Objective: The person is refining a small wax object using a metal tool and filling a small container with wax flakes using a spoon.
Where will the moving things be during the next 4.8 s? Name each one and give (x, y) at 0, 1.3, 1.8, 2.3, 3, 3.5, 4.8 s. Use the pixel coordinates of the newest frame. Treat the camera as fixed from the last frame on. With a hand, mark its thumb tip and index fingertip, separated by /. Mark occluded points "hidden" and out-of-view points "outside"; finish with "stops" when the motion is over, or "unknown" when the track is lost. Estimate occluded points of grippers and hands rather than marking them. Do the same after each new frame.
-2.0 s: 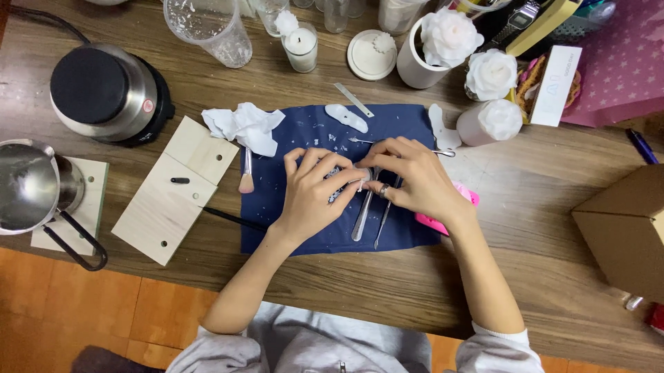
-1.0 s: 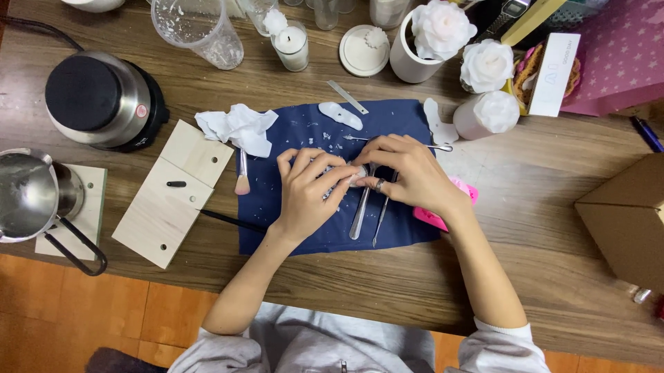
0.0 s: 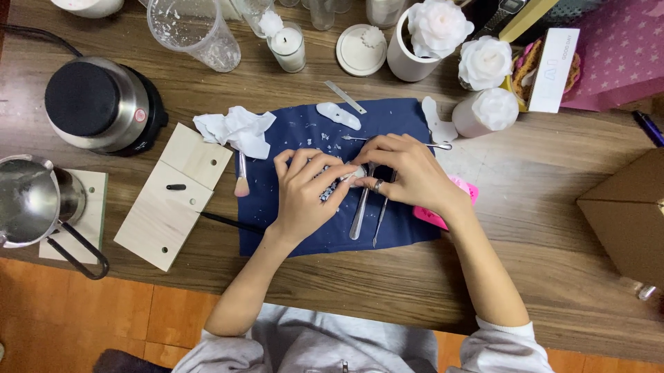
small glass candle with long wick: (355, 176) (352, 175) (353, 176) (352, 177) (350, 183) (359, 191) (362, 196)
left hand: (347, 164)/(354, 163) (351, 185)/(347, 164) (354, 190)/(351, 158) (362, 184)/(344, 165) (364, 188)/(347, 166) (370, 197)/(359, 174) (369, 200)/(361, 181)
right hand: (356, 183)/(357, 169) (355, 183)/(357, 169) (366, 173)/(366, 162) (364, 190)/(362, 166) (368, 192)/(365, 164) (371, 198)/(369, 189) (373, 205)/(373, 189)

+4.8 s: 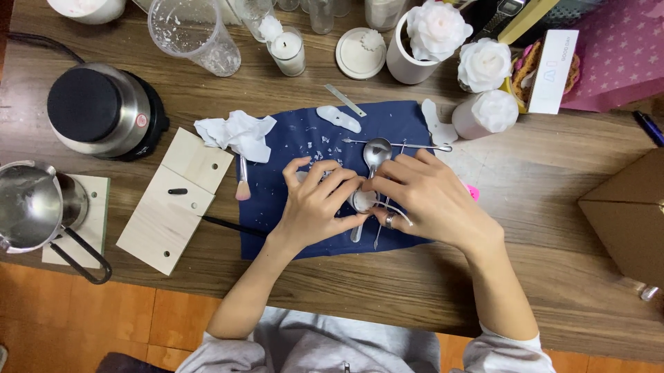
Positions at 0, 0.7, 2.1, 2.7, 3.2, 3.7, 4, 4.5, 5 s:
left hand: (368, 203)/(360, 184) (369, 209)/(363, 186) (373, 210)/(364, 187) (376, 209)/(367, 186) (372, 206)/(364, 184) (372, 210)/(365, 180) (369, 221)/(363, 179) (364, 229)/(355, 162) (358, 233)/(363, 172)
right hand: (373, 208)/(373, 192) (370, 214)/(375, 193) (369, 214)/(377, 194) (367, 215)/(376, 194) (368, 213)/(374, 194) (376, 195)/(380, 189) (373, 181)/(370, 180) stops

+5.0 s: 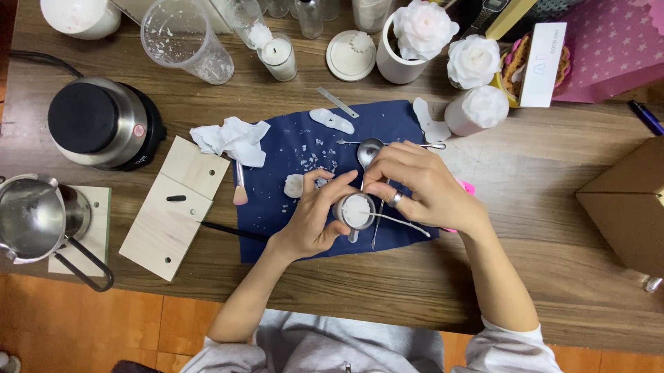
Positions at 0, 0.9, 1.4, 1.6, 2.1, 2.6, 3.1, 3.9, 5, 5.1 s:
small glass candle with long wick: (355, 210) (347, 214) (337, 209) (338, 197) (336, 197) (329, 194) (333, 194) (336, 190) (334, 180) (339, 183)
left hand: (353, 232)/(356, 171) (330, 225)/(346, 196) (312, 217)/(334, 190) (313, 206)/(333, 182) (320, 196)/(341, 178) (316, 202)/(330, 179) (318, 199)/(336, 178) (328, 205)/(333, 165) (333, 196)/(323, 157) (337, 200)/(328, 163)
right hand: (364, 182)/(369, 190) (355, 200)/(358, 199) (378, 168)/(385, 187) (357, 181)/(356, 181) (350, 184)/(351, 185) (349, 195)/(357, 197) (353, 180)/(359, 190) (347, 201)/(348, 177) (342, 206)/(350, 162) (339, 207)/(348, 160)

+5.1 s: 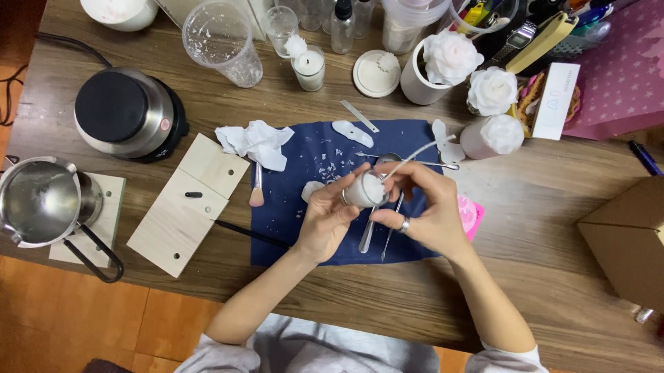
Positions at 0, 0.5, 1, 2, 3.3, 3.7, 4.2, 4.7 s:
small glass candle with long wick: (364, 192) (367, 207) stops
left hand: (357, 208)/(352, 171) (343, 199)/(364, 185) (348, 198)/(376, 192) (352, 199)/(379, 190) (351, 204)/(376, 192) (351, 209)/(366, 190) stops
right hand: (366, 215)/(378, 170) (361, 231)/(369, 185) (372, 226)/(367, 212) (373, 230)/(368, 219) (375, 229)/(372, 217) (379, 228)/(380, 205) (382, 228)/(383, 208) (377, 230)/(377, 213)

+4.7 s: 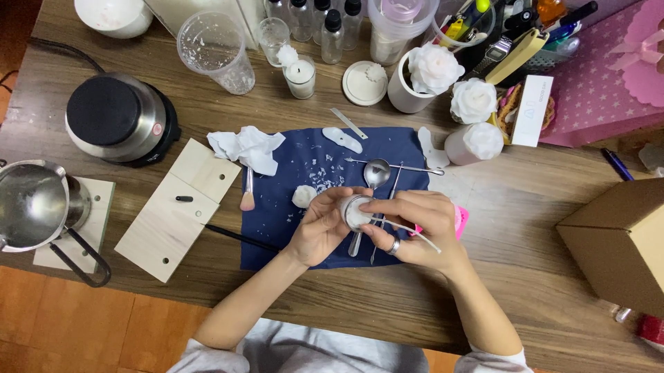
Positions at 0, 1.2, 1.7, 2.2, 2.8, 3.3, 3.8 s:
left hand: (340, 210)/(351, 191) (345, 215)/(351, 192) (344, 215)/(349, 194) (344, 215)/(351, 191) (335, 200)/(369, 194) (334, 198)/(369, 203) (339, 199)/(371, 203)
right hand: (363, 226)/(362, 210) (371, 221)/(369, 213) (370, 222)/(368, 215) (371, 218)/(367, 211) (341, 243)/(347, 187) (368, 228)/(369, 218) (366, 225)/(368, 222)

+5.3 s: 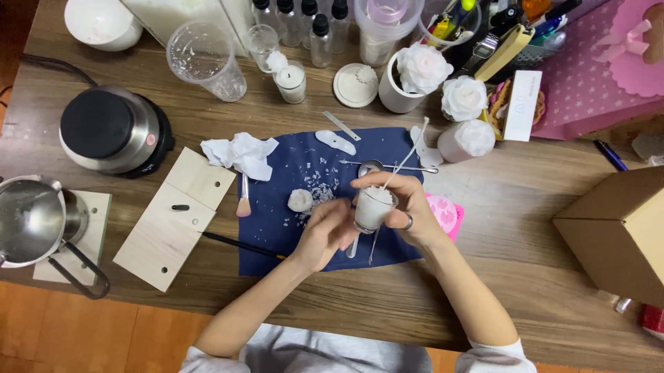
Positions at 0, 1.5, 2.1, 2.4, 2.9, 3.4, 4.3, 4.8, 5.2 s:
small glass candle with long wick: (372, 208) (331, 183) (277, 119) (275, 119) (290, 116) stops
crumpled white tissue: (241, 154) (241, 154) (241, 154) (241, 154) (241, 154) (208, 124) stops
left hand: (345, 202)/(341, 232) (325, 194)/(339, 236) (348, 230)/(335, 263) (330, 217)/(323, 253) (323, 231)/(316, 261) (218, 227)/(224, 219) (323, 263)/(313, 271) (330, 209)/(324, 164) (308, 194)/(303, 161)
right hand: (392, 228)/(355, 187) (319, 202)/(327, 164) (268, 132)/(275, 108) (265, 133)/(273, 109) (253, 171)/(250, 139) (228, 142)/(235, 133) (327, 253)/(354, 262) (396, 233)/(392, 211) (391, 227)/(388, 209)

